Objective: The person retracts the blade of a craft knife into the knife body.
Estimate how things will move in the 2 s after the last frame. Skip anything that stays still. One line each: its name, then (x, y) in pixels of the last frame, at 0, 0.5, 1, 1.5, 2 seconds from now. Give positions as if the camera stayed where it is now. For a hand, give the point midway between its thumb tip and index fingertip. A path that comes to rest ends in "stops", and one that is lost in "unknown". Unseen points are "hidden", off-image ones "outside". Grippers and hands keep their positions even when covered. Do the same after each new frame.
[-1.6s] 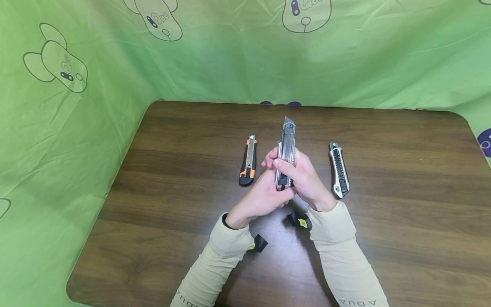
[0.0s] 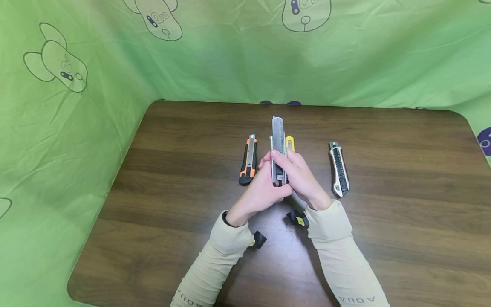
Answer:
left hand: (296, 178) (296, 179) (294, 181) (294, 183) (285, 169)

